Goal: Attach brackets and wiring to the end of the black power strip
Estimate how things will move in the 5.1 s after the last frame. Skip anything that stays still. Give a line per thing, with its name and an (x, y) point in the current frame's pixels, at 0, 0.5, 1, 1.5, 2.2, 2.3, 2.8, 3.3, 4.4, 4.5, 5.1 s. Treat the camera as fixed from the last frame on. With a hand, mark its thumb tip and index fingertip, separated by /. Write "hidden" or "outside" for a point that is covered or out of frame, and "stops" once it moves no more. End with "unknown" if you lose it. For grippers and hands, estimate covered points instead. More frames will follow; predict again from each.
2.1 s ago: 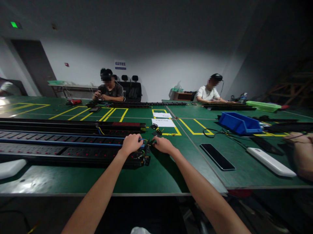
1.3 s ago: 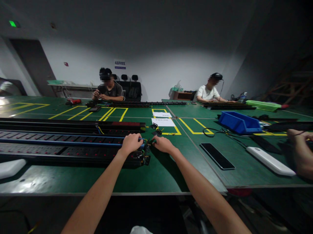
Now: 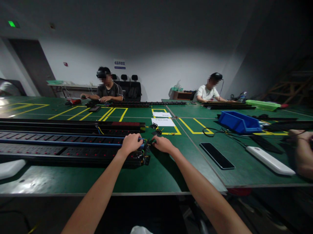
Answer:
short yellow-green wire: (151, 141) (151, 141) (159, 135) (169, 136) (167, 137) (167, 136) (167, 134) (166, 135) (162, 134) (158, 133) (147, 137)
left hand: (142, 140)/(141, 140) (142, 140)/(140, 140) (142, 140)/(141, 140) (142, 140)/(141, 140) (141, 141)/(141, 141) (141, 141)/(141, 141) (142, 141)/(140, 141) (142, 140)/(141, 140) (142, 141)/(141, 140) (142, 140)/(141, 137) (147, 139)/(147, 136)
right hand: (154, 144)/(153, 140) (154, 144)/(153, 140) (162, 136)/(160, 136) (171, 136)/(171, 136) (171, 136)/(170, 137) (171, 135)/(170, 136) (169, 132)/(170, 132) (168, 133)/(168, 131) (163, 130)/(165, 132) (158, 129)/(159, 131) (146, 135)/(148, 139)

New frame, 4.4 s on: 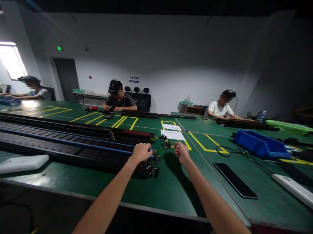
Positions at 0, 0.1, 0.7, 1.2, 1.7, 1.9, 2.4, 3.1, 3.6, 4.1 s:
short yellow-green wire: (173, 147) (169, 145) (157, 147) (158, 147) (153, 141) (152, 141) (152, 140) (151, 138) (151, 136) (151, 140)
left hand: (152, 151)/(151, 150) (152, 149)/(151, 147) (157, 149)/(158, 146) (155, 149)/(156, 147) (151, 144)/(151, 143) (149, 142)/(150, 142) stops
right hand: (174, 142)/(176, 144) (169, 141)/(170, 143) (157, 145)/(158, 149) (163, 140)/(160, 142) (181, 146)/(180, 144) (179, 147)/(180, 143) (176, 150)/(177, 150) stops

